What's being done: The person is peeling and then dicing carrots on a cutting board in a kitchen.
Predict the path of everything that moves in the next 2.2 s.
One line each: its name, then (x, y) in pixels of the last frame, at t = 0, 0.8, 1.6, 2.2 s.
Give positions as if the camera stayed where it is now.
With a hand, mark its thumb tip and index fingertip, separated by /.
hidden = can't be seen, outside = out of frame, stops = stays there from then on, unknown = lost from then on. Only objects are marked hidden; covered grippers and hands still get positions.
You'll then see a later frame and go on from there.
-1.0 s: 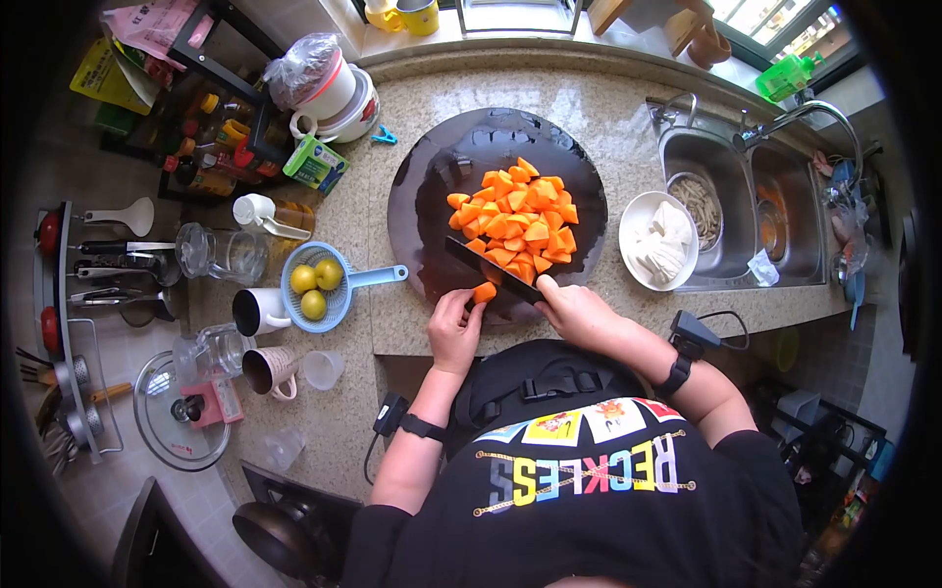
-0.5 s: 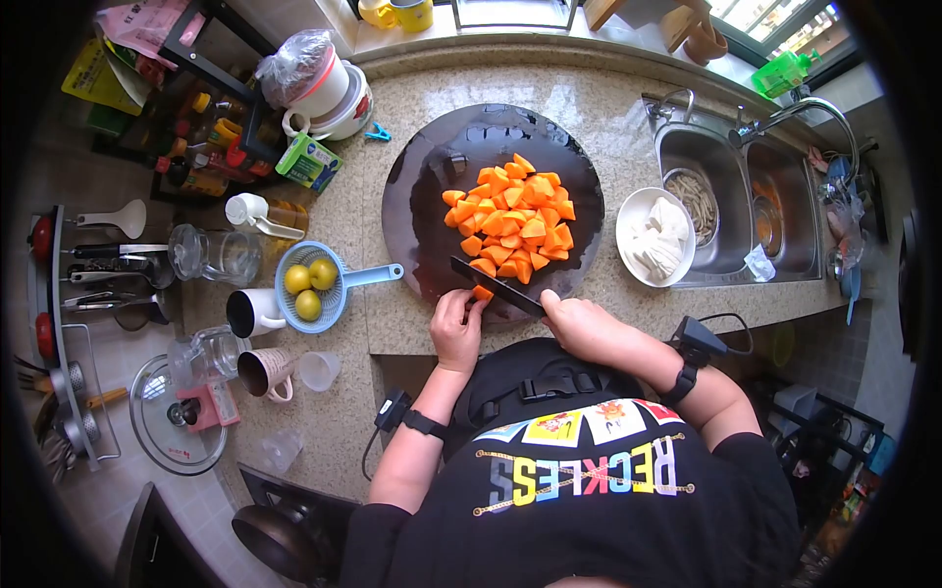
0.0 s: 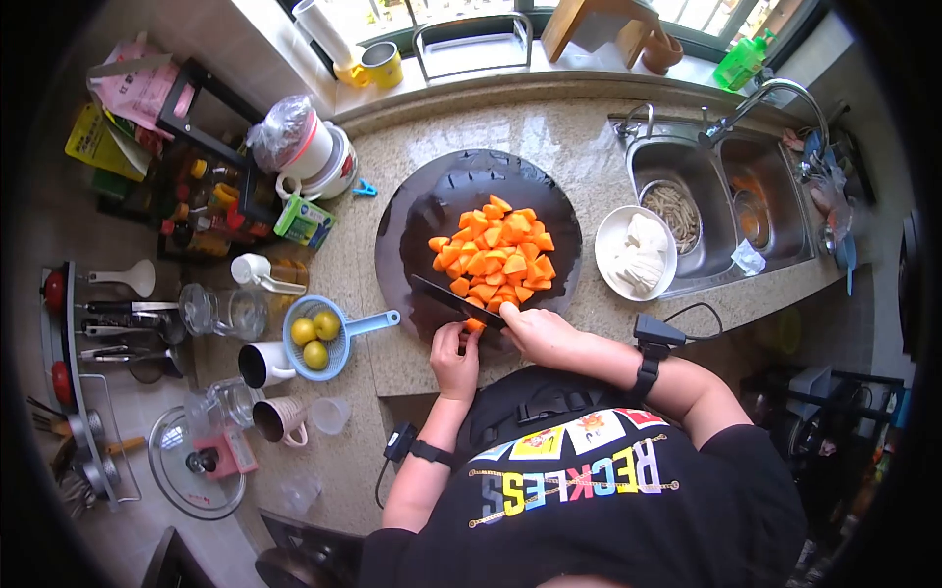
black kitchen knife: (468, 309) (557, 239) (552, 236) (561, 238)
left hand: (474, 329)/(466, 323) (494, 317)/(482, 297) (485, 314)/(478, 298) (469, 325)/(460, 311)
right hand: (505, 331)/(514, 316) (579, 283)/(583, 263) (567, 267)/(585, 256) (564, 269)/(585, 235)

